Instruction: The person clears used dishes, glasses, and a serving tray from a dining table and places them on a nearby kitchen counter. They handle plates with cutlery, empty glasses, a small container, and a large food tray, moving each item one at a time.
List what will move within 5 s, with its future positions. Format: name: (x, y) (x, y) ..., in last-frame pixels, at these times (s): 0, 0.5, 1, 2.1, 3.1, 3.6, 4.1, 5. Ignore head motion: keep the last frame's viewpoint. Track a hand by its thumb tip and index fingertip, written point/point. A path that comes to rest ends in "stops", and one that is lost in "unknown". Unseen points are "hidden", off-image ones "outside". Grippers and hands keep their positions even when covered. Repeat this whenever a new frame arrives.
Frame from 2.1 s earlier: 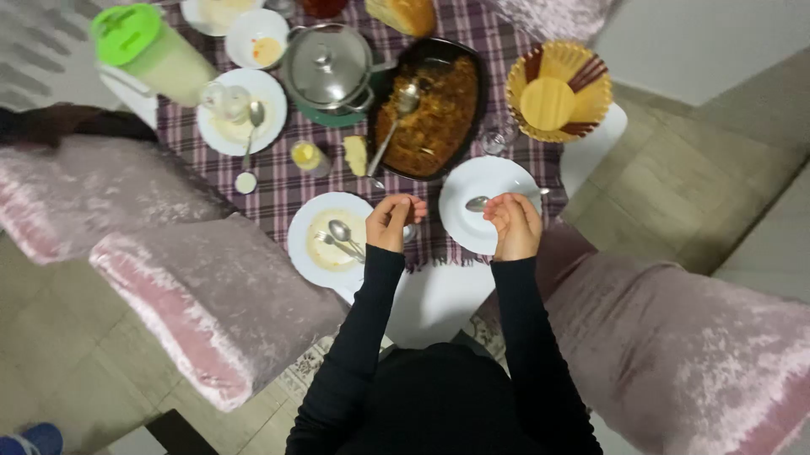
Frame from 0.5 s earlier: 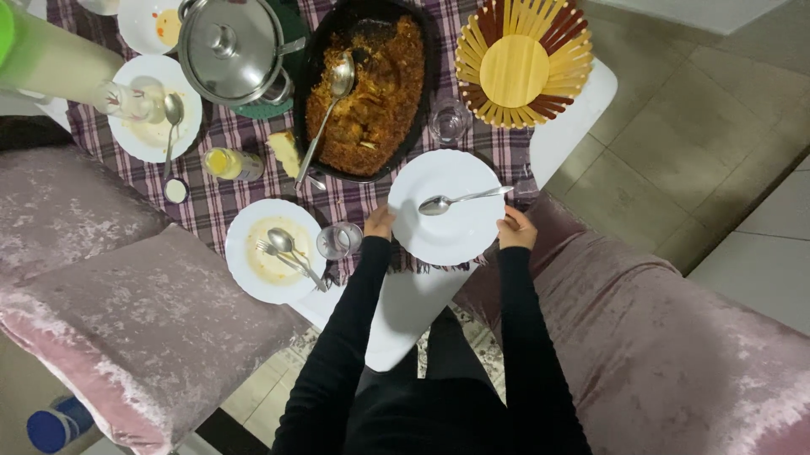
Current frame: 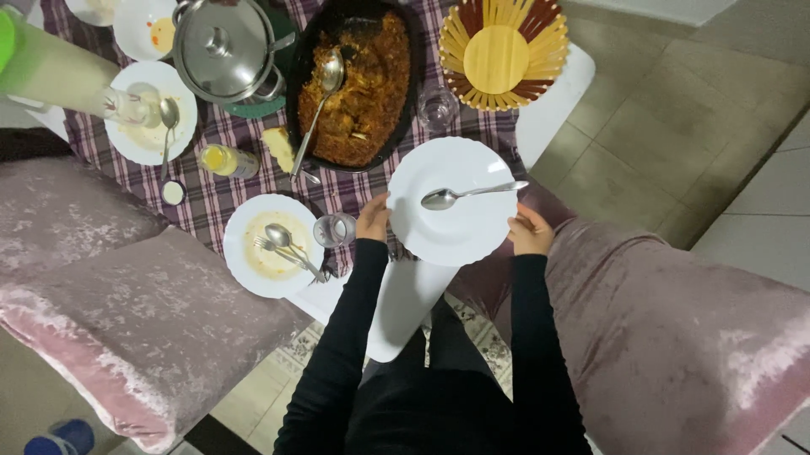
clean white plate with spoon: (452, 201) (489, 223) (565, 293) outside outside outside outside outside
left hand: (388, 211)/(386, 193) (402, 221)/(405, 207) (457, 279)/(468, 264) outside outside outside outside outside
right hand: (508, 221)/(519, 206) (558, 247)/(572, 230) (632, 323)/(653, 308) outside outside outside outside outside

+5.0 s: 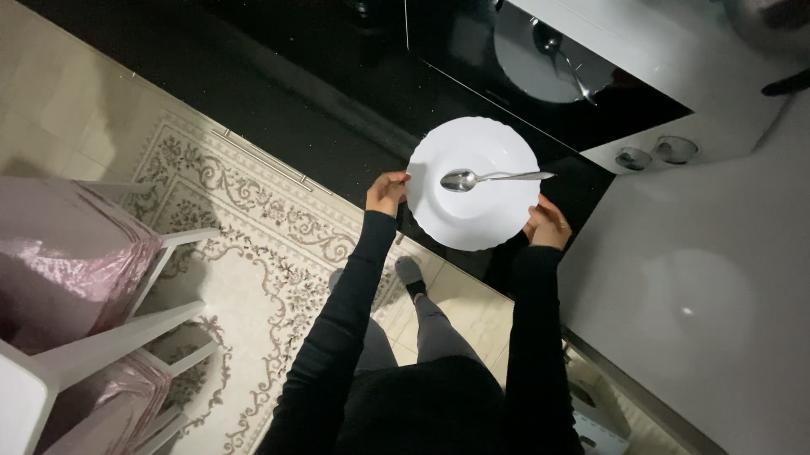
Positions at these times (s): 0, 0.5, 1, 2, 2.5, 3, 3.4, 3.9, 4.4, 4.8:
clean white plate with spoon: (473, 183) (480, 180) (477, 173) (593, 258) (593, 258) (593, 258) (593, 258) hidden hidden hidden
left hand: (403, 188)/(405, 176) (410, 188)/(413, 175) (412, 190)/(413, 168) (404, 202)/(415, 185) (387, 221)/(394, 199) (340, 239)/(349, 225) (193, 292)/(196, 279) (16, 404)/(12, 392) outside outside
right hand: (531, 209)/(540, 200) (536, 206)/(547, 196) (534, 202)/(545, 193) (489, 208)/(496, 199) (459, 211)/(459, 204) (407, 221)/(406, 215) (265, 256)/(262, 250) (105, 335)/(102, 331) outside outside

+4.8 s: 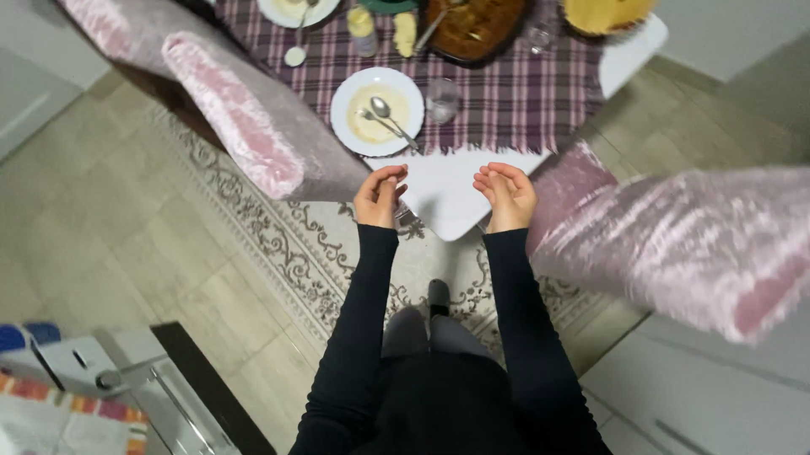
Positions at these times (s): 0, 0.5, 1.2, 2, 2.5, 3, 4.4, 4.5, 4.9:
soiled white plate with fork and spoon: (377, 111) (377, 111) (371, 112) (371, 122) (371, 94) (441, 82) outside outside outside
left hand: (393, 180)/(401, 170) (340, 135)/(332, 117) (345, 144)/(327, 135) (342, 147)/(326, 144) (334, 123)/(311, 111) (374, 93)/(368, 72) outside outside outside
right hand: (492, 173)/(492, 166) (439, 119)/(441, 113) (421, 135)/(424, 129) (417, 144)/(425, 140) (422, 123)/(431, 121) (491, 134)/(499, 131) outside outside outside

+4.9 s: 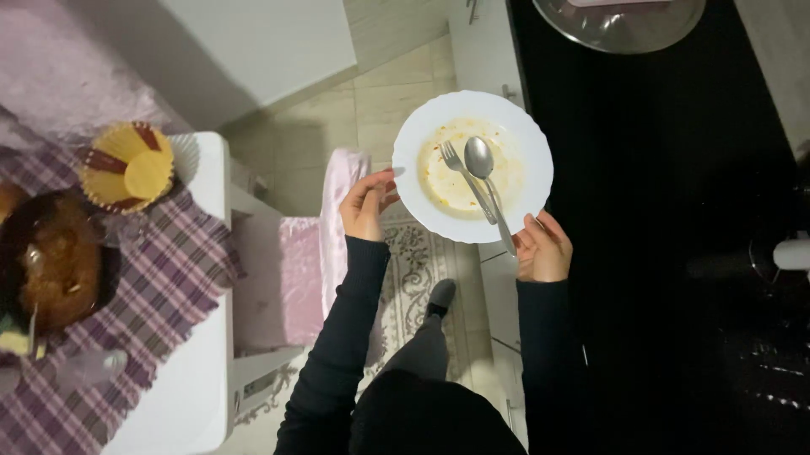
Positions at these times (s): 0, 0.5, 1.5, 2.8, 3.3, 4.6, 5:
soiled white plate with fork and spoon: (472, 166) (529, 46) outside outside stops
left hand: (381, 189)/(391, 177) (433, 99)/(444, 91) (473, 46)/(474, 46) (469, 52)/(472, 47) (477, 50)/(487, 41) (421, 99)/(429, 86) (343, 127)/(346, 114)
right hand: (528, 219)/(536, 214) (551, 160)/(555, 158) (550, 84)/(554, 85) (566, 91)/(569, 96) (549, 72)/(542, 75) (479, 92)/(469, 92) (396, 106)/(388, 107)

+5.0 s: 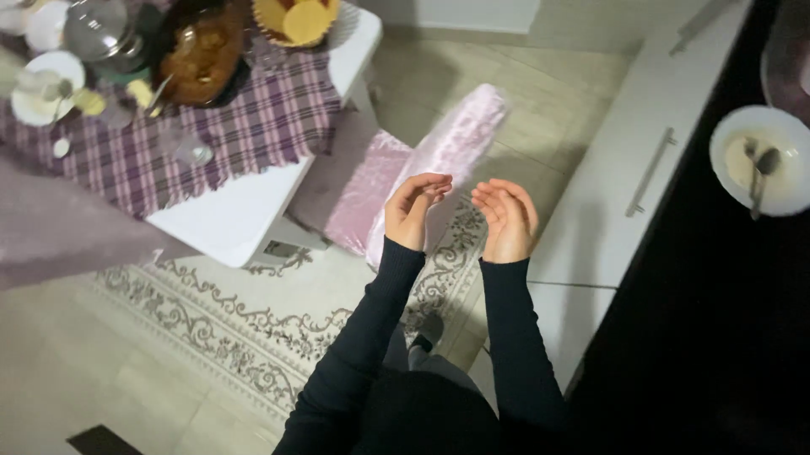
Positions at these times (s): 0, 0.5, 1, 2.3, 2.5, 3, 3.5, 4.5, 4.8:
clear drinking glass: (187, 148) (187, 148) (187, 148) (186, 137) (189, 139) (176, 129) (173, 110) (283, 92) (419, 137)
left hand: (432, 191)/(442, 178) (284, 142)/(290, 127) (160, 112)/(165, 101) (67, 143)/(68, 133) (69, 144)/(69, 133) (75, 137)/(76, 126) (86, 109)/(90, 98) (210, 95)/(220, 87) (331, 118)/(343, 110)
right hand: (502, 190)/(494, 184) (346, 130)/(341, 129) (236, 102)/(233, 100) (180, 153)/(184, 119) (181, 153)/(185, 121) (168, 143)/(173, 109) (162, 128)/(176, 89) (254, 111)/(301, 69) (386, 150)/(445, 115)

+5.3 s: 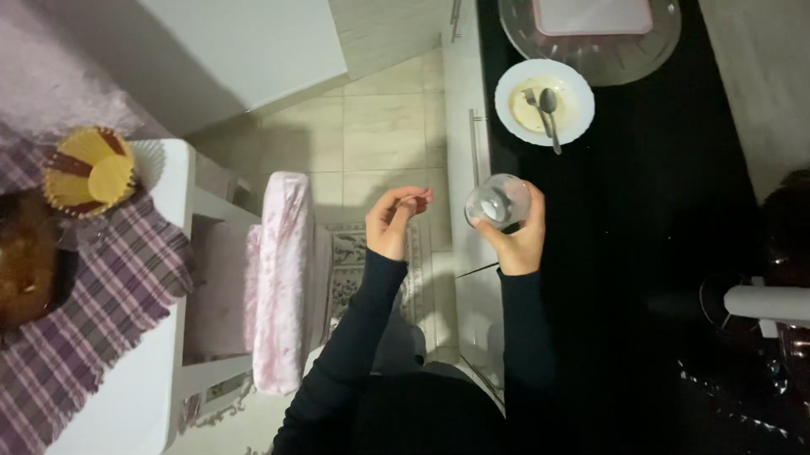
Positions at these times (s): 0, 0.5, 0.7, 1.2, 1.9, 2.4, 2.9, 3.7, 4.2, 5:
clear drinking glass: (497, 203) (513, 116) (505, 82) (487, 24) (482, 9) (474, 14) (470, 2) stops
left hand: (413, 201)/(423, 192) (425, 122)/(436, 115) (425, 84)/(436, 77) (408, 38)/(416, 34) (413, 27)/(421, 22) (413, 28)/(421, 25) (414, 30)/(421, 26) (414, 22)/(420, 17) (416, 34)/(426, 27) (358, 126)/(364, 117)
right hand: (476, 221)/(521, 182) (488, 151)/(536, 121) (484, 122)/(530, 95) (470, 72)/(504, 46) (466, 61)/(493, 33) (457, 63)/(483, 35) (452, 50)/(480, 22) (462, 56)/(484, 36) (457, 65)/(465, 55) (401, 119)/(400, 110)

